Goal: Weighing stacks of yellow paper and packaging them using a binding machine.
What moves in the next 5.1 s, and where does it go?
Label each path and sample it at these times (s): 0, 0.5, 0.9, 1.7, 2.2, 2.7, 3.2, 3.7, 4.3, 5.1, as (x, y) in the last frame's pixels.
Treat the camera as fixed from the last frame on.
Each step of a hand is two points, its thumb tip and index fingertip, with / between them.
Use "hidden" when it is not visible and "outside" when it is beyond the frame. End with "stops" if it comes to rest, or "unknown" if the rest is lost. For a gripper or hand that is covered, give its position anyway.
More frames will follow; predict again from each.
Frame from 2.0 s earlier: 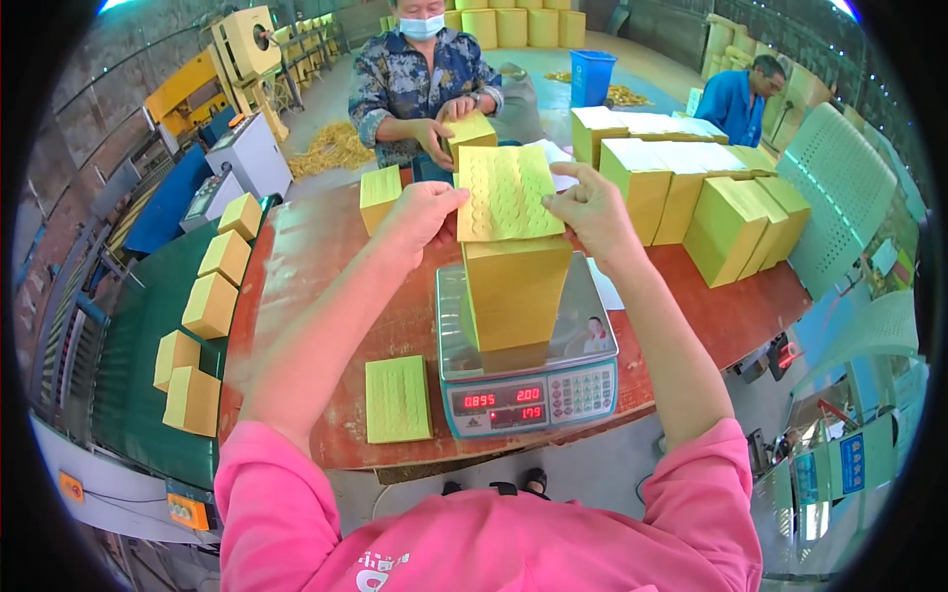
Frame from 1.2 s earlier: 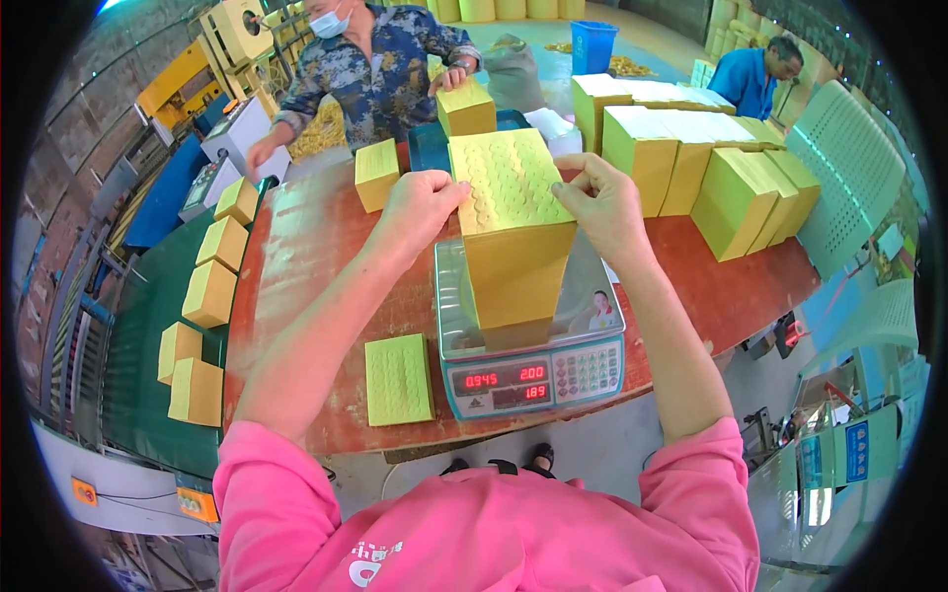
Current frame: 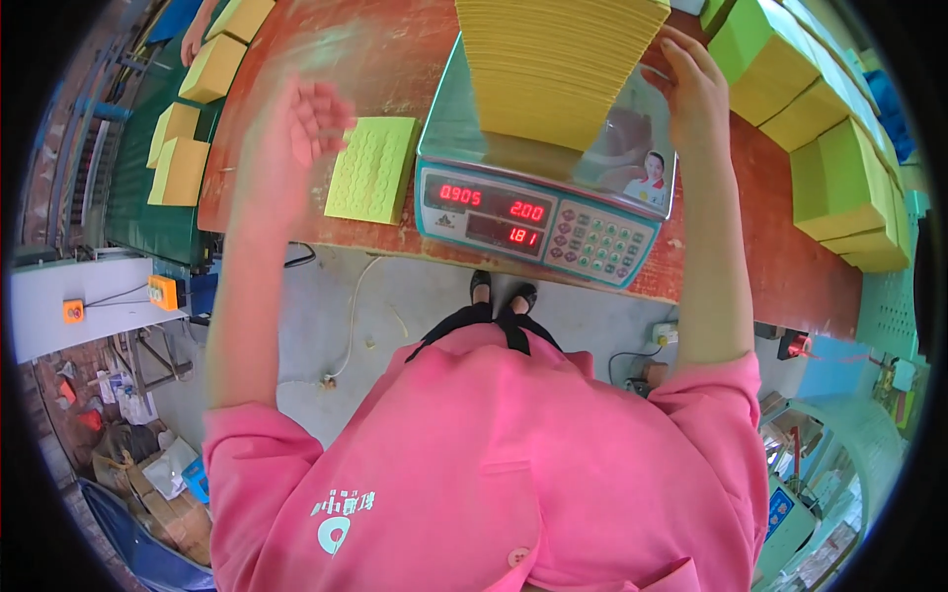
tall yellow paper stack: (551, 62) (515, 44) (525, 49) (775, 132) (812, 151) stops
thin bunch of yellow paper sheets: outside outside (484, 7) (765, 100) (812, 119) hidden hidden hidden hidden hidden
yellow paper block: (179, 172) (179, 172) (179, 172) (179, 172) (179, 172) (179, 172) (179, 172) (188, 174) (287, 257) (572, 78)
left hand: (289, 70)/(331, 91) outside outside/(473, 14) (788, 104)/(774, 123) (820, 136)/(801, 144) (657, 92)/(622, 75) (155, 196)/(154, 200) (173, 165)/(183, 166) (261, 234)/(269, 216) (522, 97)/(543, 101)
right hand: (668, 43)/(654, 30) (622, 38)/(586, 43) (568, 223)/(546, 208) (781, 207)/(759, 191) (773, 235)/(773, 223) (684, 240)/(668, 220) (314, 268)/(302, 267) (299, 281)/(295, 283) (309, 294)/(310, 264) (571, 36)/(576, 24)

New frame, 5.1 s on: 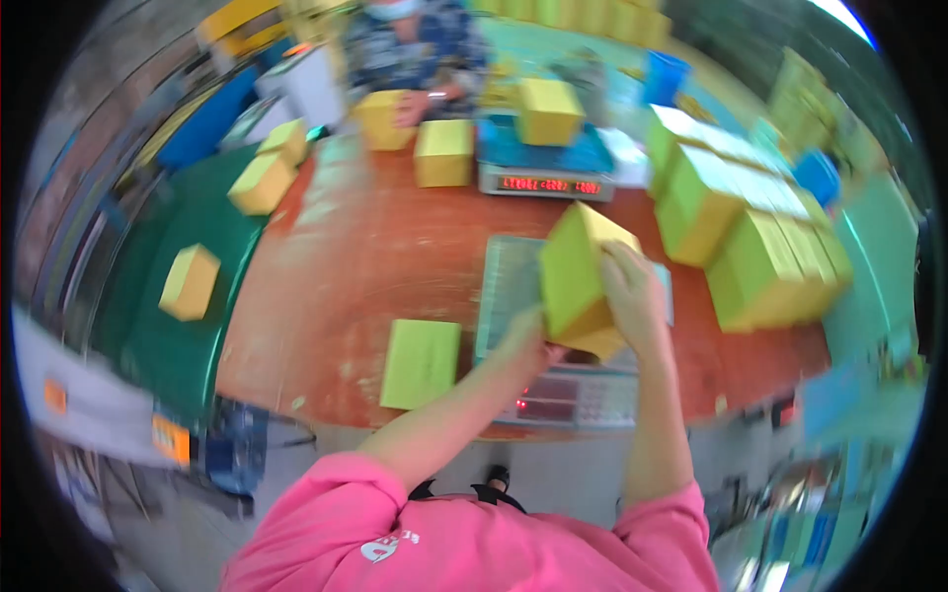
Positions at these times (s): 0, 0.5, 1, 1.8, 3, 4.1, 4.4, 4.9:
yellow paper block: (587, 281) (590, 299) (595, 297) (595, 297) (595, 297) (595, 297) (595, 297) (589, 337)
yellow paper block: (190, 283) (190, 283) (235, 275) (350, 411) (344, 374) (614, 252) stops
left hand: (558, 304)/(571, 305) (191, 258)/(174, 259) (215, 273)/(221, 270) (311, 441)/(334, 437) (293, 407)/(282, 370) (597, 209)/(587, 214) (583, 201)/(579, 215) (553, 212)/(567, 215)
right hand: (609, 264)/(607, 251) (501, 311)/(495, 276) (339, 373)/(333, 352) (350, 391)/(365, 369) (418, 377)/(415, 360) (652, 259)/(634, 256) (652, 259)/(633, 256) (678, 259)/(653, 243)

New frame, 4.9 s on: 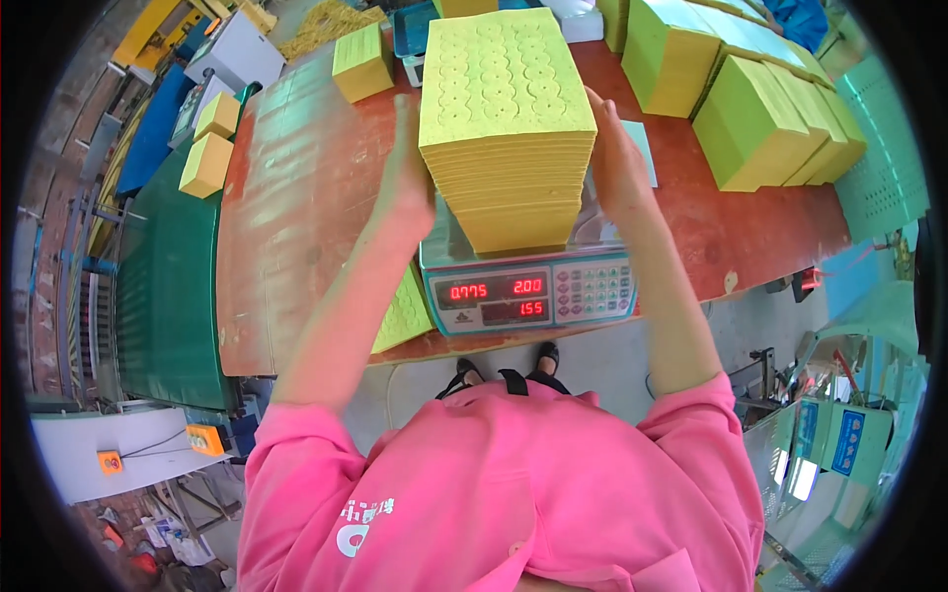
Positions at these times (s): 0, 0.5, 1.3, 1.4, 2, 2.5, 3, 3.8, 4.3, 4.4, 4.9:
yellow paper block: (507, 112) (517, 141) stops
thin bunch of yellow paper sheets: hidden hidden hidden hidden (381, 295) (381, 291) (376, 305) (456, 86) (503, 57) stops
left hand: (407, 97)/(448, 91) (365, 189)/(385, 157) (351, 370)/(382, 365) (354, 369)/(384, 365) (398, 337)/(385, 320) (400, 337)/(396, 330) (386, 344)/(384, 339) (355, 107)/(375, 126) (449, 44)/(438, 72) (452, 45)/(442, 75) (425, 73)/(421, 102)
right hand: (608, 104)/(577, 93) (630, 124)/(598, 103) (651, 359)/(633, 343) (646, 372)/(628, 357) (600, 355)/(581, 349) (536, 356)/(521, 359) (477, 377)/(462, 374) (565, 145)/(568, 89) (576, 69)/(575, 40) (578, 75)/(575, 46) (578, 80)/(574, 61)

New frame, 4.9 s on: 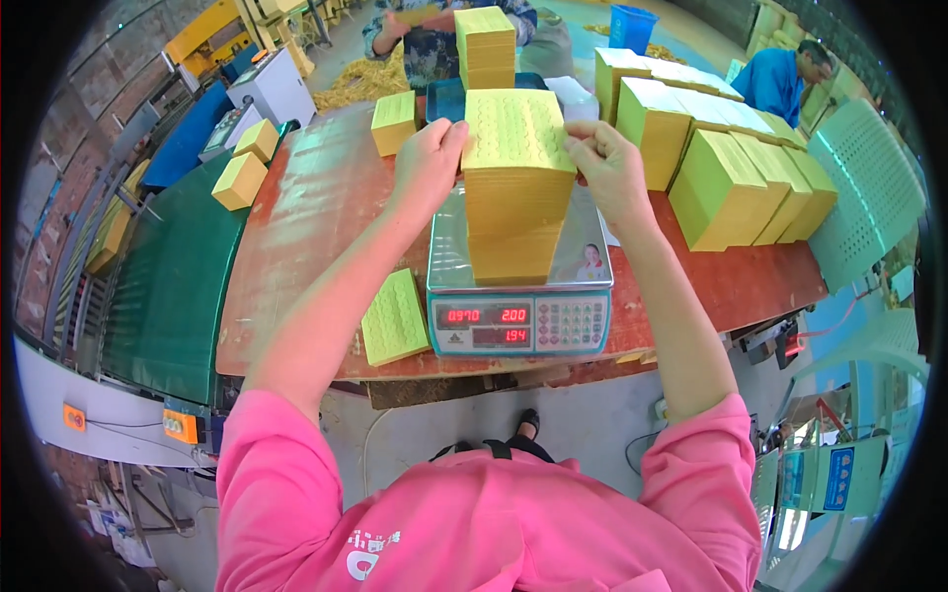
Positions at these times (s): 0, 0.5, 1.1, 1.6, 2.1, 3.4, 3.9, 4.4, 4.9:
yellow paper block: (512, 255) (512, 255) (512, 255) (505, 236) (556, 251) (662, 222) (666, 209) stops
yellow paper block: (517, 178) (517, 178) (517, 178) (506, 163) (545, 184) (670, 167) (686, 167) stops
thin bunch of yellow paper sheets: (515, 129) hidden hidden (484, 145) (519, 173) (668, 156) (684, 153) hidden hidden
left hand: (464, 130)/(457, 151) (328, 374)/(336, 394) (358, 300)/(367, 319) (455, 127)/(458, 144) (486, 162)/(497, 187) (643, 165)/(644, 176) (643, 173)/(609, 167) (275, 339)/(291, 339) (211, 295)/(225, 298)
right hand: (565, 144)/(565, 132) (608, 339)/(599, 329) (617, 317)/(608, 306) (535, 161)/(517, 175) (597, 300)/(582, 303) (680, 274)/(671, 270) (686, 262)/(675, 249) (394, 328)/(378, 324) (289, 312)/(280, 310)

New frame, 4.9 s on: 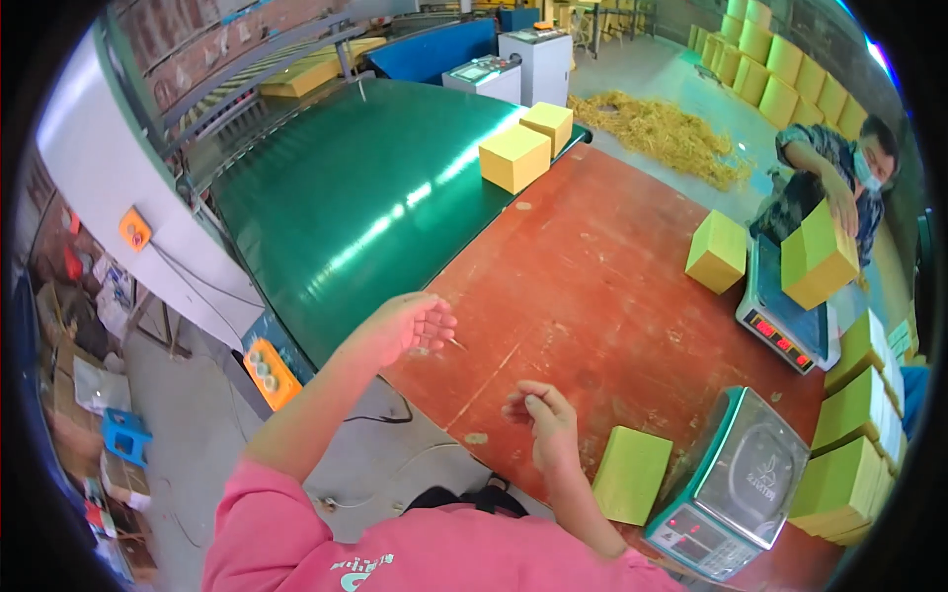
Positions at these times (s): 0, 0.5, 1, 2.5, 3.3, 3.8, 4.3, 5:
yellow paper block: (514, 158) (514, 158) (534, 180) (542, 386) (512, 484) (549, 491) (778, 456) (771, 479)
yellow paper block: (547, 127) (547, 127) (547, 127) (523, 314) (523, 372) stops
left hand: (432, 294)/(445, 308) (455, 147)/(454, 159) (530, 178)/(541, 181) (530, 330)/(524, 272) (537, 490)/(566, 456) (530, 502)/(542, 467) (776, 441)/(783, 437) (523, 384)/(504, 319)
right hand: (529, 400)/(518, 387) (565, 311)/(576, 291) (575, 315)/(586, 294) (586, 387)/(607, 366) (537, 507)/(521, 496) (597, 561)/(610, 525) (814, 481)/(820, 458) (787, 506)/(810, 480)

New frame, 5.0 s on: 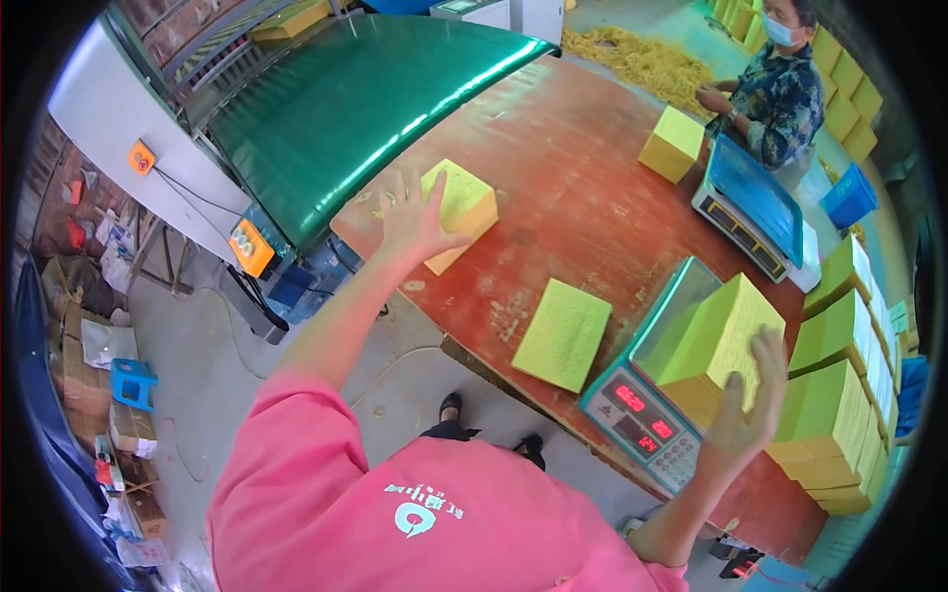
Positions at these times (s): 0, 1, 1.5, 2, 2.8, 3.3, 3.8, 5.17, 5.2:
yellow paper block: (721, 352) (714, 373) (714, 373) (714, 373) (714, 373) (694, 377) (712, 385) stops
yellow paper block: (455, 213) (410, 289) (489, 324) (772, 305) (754, 297) (735, 282) stops
left hand: (459, 233)/(438, 170) (374, 291)/(396, 287) (423, 318)/(455, 291) (802, 282)/(783, 281) (784, 284)/(759, 276) (723, 292)/(725, 285) (672, 313)/(679, 299) (542, 426)/(543, 425) (547, 424)/(547, 424)
right hand: (738, 377)/(763, 341) (432, 303)/(456, 287) (554, 390)/(572, 358) (809, 348)/(788, 336) (788, 350)/(767, 345) (779, 345)/(762, 318) (768, 445)/(763, 418) (649, 521)/(644, 514) (653, 520)/(648, 514)

